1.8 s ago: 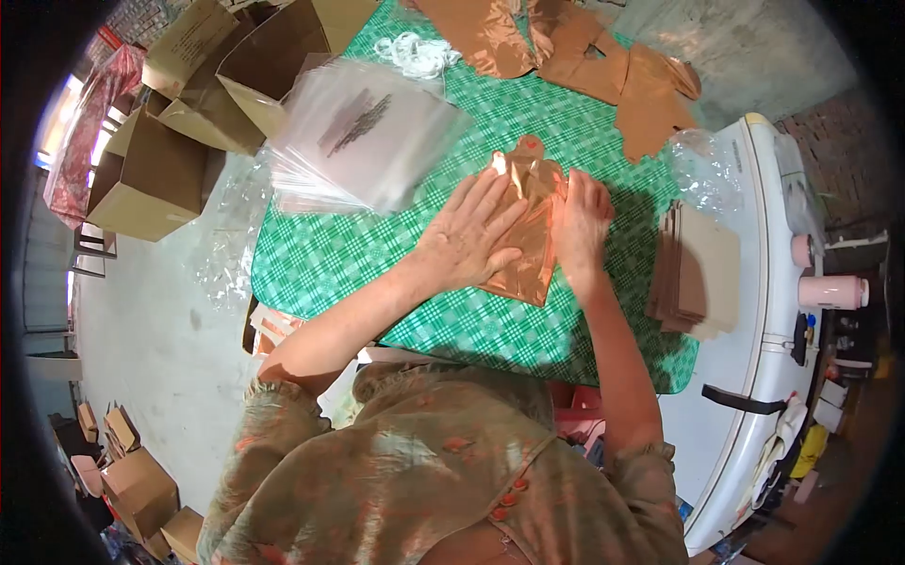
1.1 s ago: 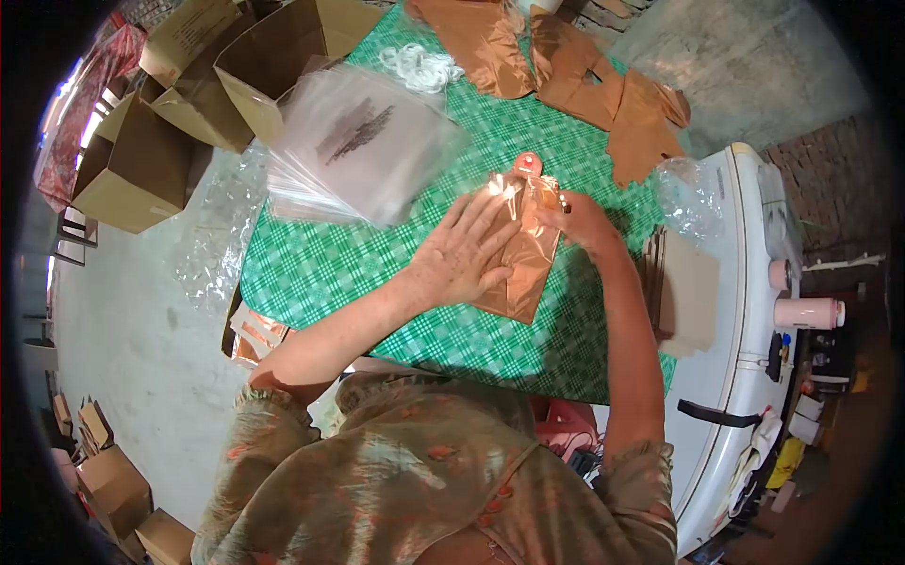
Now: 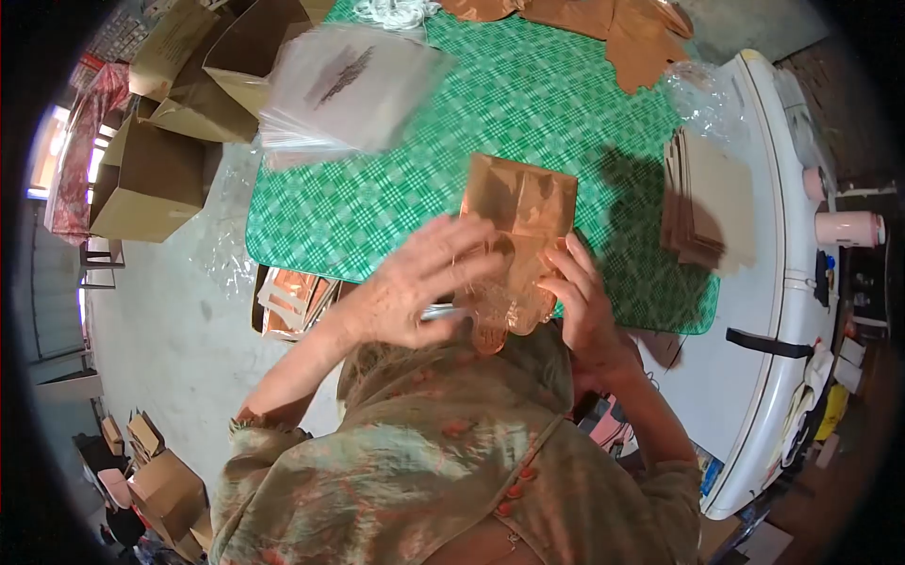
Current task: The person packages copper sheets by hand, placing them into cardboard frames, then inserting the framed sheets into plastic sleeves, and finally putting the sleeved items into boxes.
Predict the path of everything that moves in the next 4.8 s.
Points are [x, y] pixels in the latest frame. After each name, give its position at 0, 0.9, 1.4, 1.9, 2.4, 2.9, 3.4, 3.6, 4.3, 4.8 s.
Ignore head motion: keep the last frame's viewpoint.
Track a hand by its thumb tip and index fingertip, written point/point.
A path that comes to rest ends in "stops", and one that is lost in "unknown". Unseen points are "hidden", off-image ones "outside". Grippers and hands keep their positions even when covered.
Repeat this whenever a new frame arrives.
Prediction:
copper foil sheet: [518, 240] [512, 244] [516, 250] [516, 241] [504, 237] [504, 239] [499, 245] [498, 248] [498, 252] [500, 243]
left hand: [458, 311]/[495, 254] [523, 218]/[545, 164] [518, 214]/[542, 167] [493, 265]/[510, 201] unknown
right hand: [559, 291]/[547, 280] [535, 248]/[558, 183] [547, 326]/[569, 263] [539, 313]/[533, 274] [520, 300]/[515, 269] [530, 297]/[523, 273] [532, 303]/[529, 276] [546, 311]/[542, 283] [540, 307]/[532, 288] [548, 302]/[541, 279]

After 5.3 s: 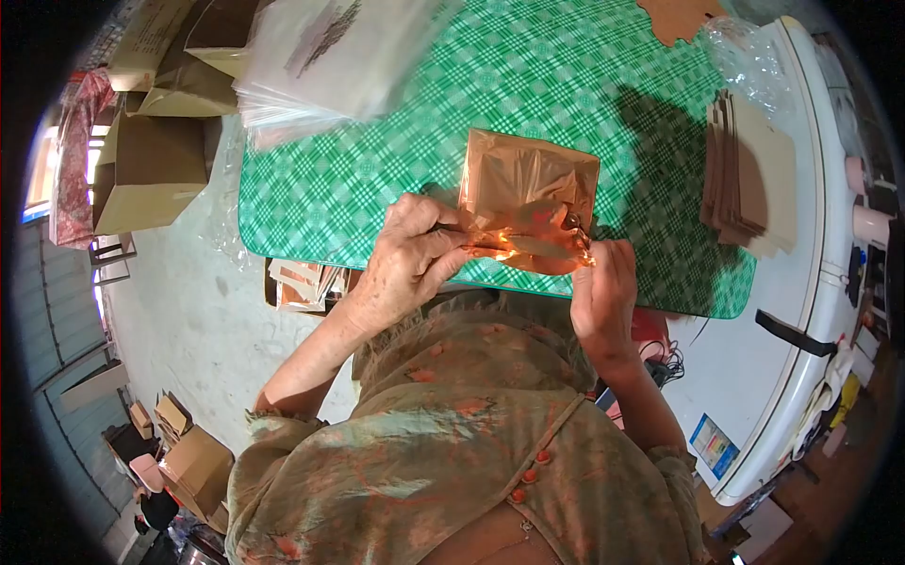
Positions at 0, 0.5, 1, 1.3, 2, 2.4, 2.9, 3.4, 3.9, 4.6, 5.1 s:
left hand: [466, 260]/[463, 238] [465, 235]/[453, 235] [457, 235]/[445, 235] [464, 234]/[448, 239] [444, 266]/[435, 257] [455, 259]/[443, 250] [451, 247]/[444, 244] [455, 245]/[453, 225] [522, 284]/[540, 195] [523, 288]/[549, 213] [524, 280]/[547, 217]
right hand: [575, 267]/[583, 253] [569, 247]/[581, 249] [563, 247]/[577, 247] [563, 246]/[576, 248] [565, 239]/[578, 248] [565, 237]/[579, 245] [564, 237]/[576, 245] [562, 242]/[574, 247] [560, 238]/[577, 243] [561, 229]/[584, 251] [521, 267]/[556, 213]

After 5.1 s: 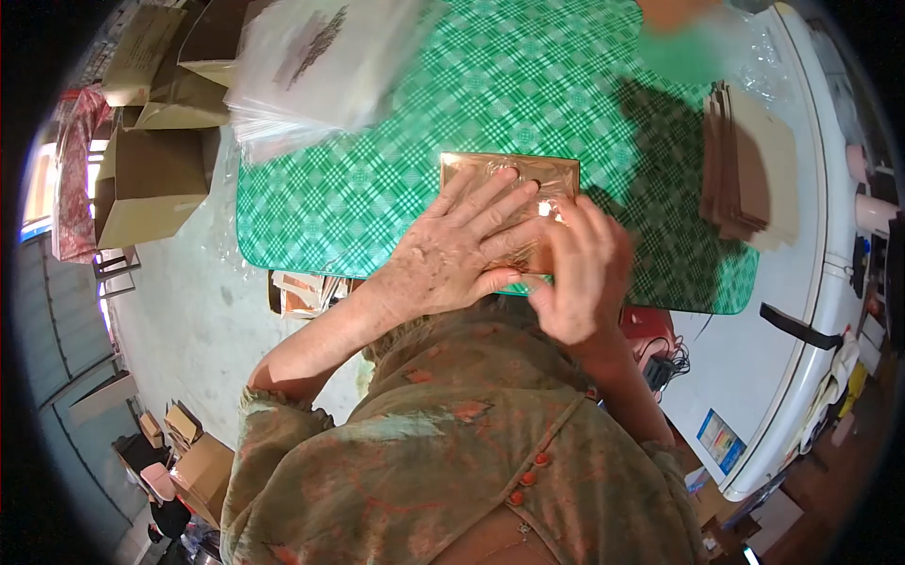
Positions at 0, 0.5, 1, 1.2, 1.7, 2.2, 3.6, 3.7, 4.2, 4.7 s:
copper foil sheet: [515, 212] [516, 210] [503, 226] [503, 217] [503, 216] [502, 218] [493, 225] [493, 224] [455, 213] [390, 224]
cardboard backing card: [762, 161] [762, 161] [762, 161] [762, 161] [762, 161] [762, 161] [763, 167] [773, 162] [670, 134] [549, 156]
left hand: [521, 285]/[542, 220] [505, 262]/[527, 216] [493, 214]/[498, 120] [496, 186]/[499, 127] [517, 197]/[495, 157] [511, 227]/[511, 188] [471, 234]/[462, 220] [472, 234]/[457, 223] [417, 234]/[419, 219] [363, 250]/[371, 232]
right hand: [517, 272]/[550, 217] [484, 286]/[525, 196] unknown

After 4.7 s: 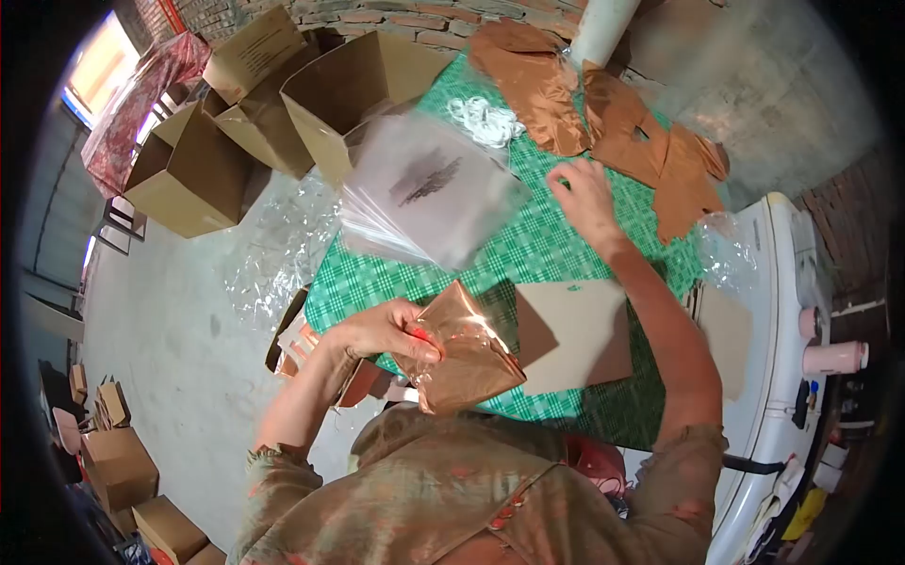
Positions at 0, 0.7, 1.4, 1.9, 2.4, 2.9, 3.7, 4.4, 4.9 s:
copper foil sheet: [458, 349] [449, 333] [548, 284] [585, 340] [584, 337] [587, 338] [585, 336] [568, 333] [577, 336]
small white string bundle: hidden [521, 132] [575, 314] hidden hidden hidden hidden hidden hidden
left hand: [435, 361]/[439, 349] [424, 345]/[433, 330] [523, 297]/[509, 285] [561, 358]/[570, 348] [568, 361]/[571, 347] [584, 360]/[600, 312] [578, 359]/[593, 313] [538, 272]/[532, 212] [582, 334]/[600, 295]
right hand: [551, 186]/[553, 181] [525, 131]/[524, 130] [600, 352]/[621, 322] [582, 376]/[629, 352] [599, 361]/[601, 340] [603, 360]/[600, 335] [599, 360]/[612, 322] [573, 338]/[600, 297] [577, 338]/[602, 299]

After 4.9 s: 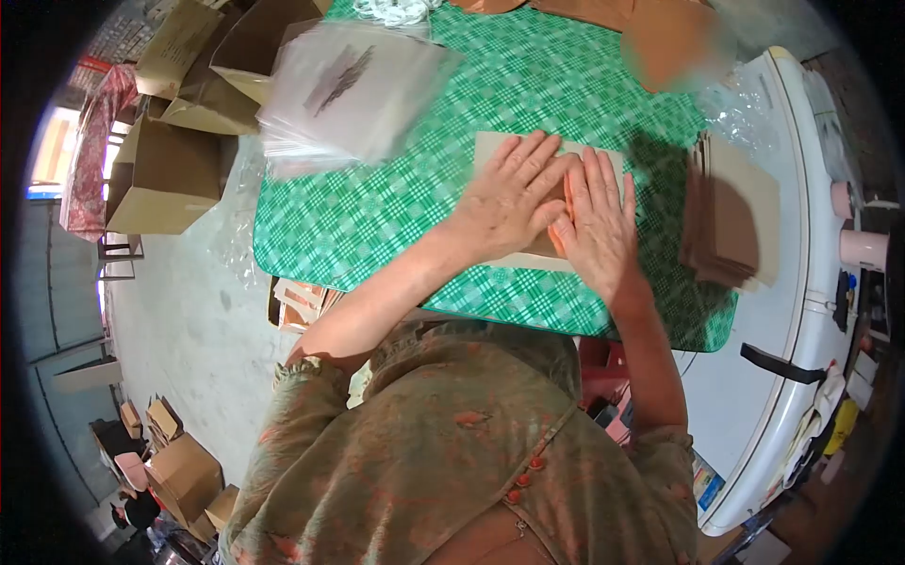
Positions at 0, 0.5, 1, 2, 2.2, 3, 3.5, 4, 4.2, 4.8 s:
copper foil sheet: [553, 208] [556, 211] [540, 284] [545, 272] [550, 276] [554, 272] [555, 268] stops
cardboard backing card: [546, 202] [543, 210] [525, 279] [531, 272] [536, 272] [543, 266] stops
left hand: [557, 204]/[570, 152] [559, 219]/[562, 159] [537, 290]/[542, 228] [541, 278]/[547, 218] [545, 286]/[555, 221] [565, 292]/[578, 230] [564, 291]/[577, 234] unknown
right hand: [556, 211]/[577, 158] [579, 226]/[597, 179] [519, 354]/[521, 341] [606, 318]/[614, 302] [603, 295]/[607, 267] [606, 290]/[602, 254] [599, 293]/[598, 261] [594, 286]/[598, 252] [590, 289]/[595, 251] [590, 304]/[588, 278]

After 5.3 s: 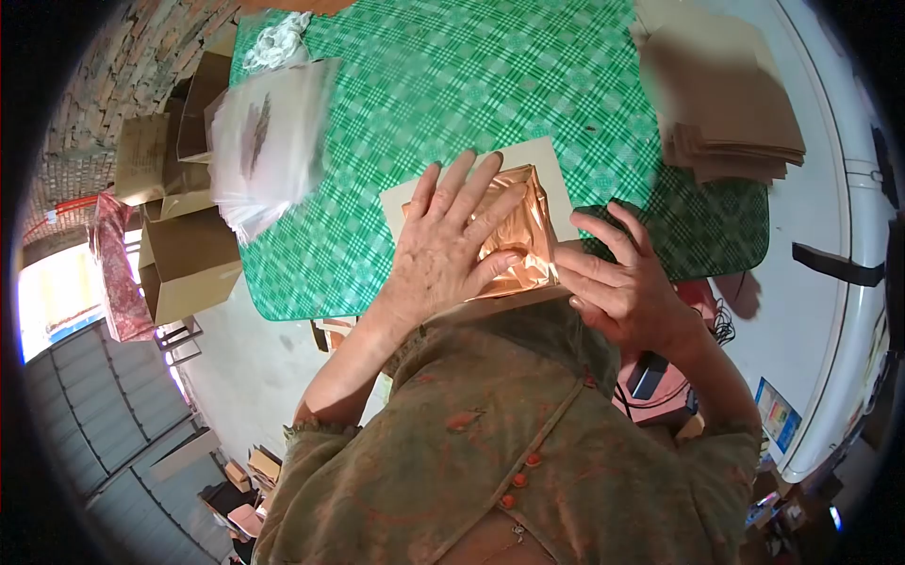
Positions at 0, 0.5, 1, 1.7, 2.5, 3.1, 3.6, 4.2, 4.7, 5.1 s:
left hand: [522, 255]/[519, 184] [519, 264]/[512, 184] [521, 255]/[518, 181] [522, 257]/[526, 189] [523, 263]/[529, 197] [512, 248]/[525, 193] [506, 246]/[533, 191] [506, 245]/[535, 189] stops
right hand: [582, 301]/[560, 272] [573, 254]/[556, 203] [572, 251]/[554, 201] [570, 245]/[546, 199] [572, 237]/[548, 201] [578, 252]/[551, 222] [577, 250]/[549, 222] [575, 251]/[548, 221] [573, 253]/[550, 227] [571, 251]/[542, 223]

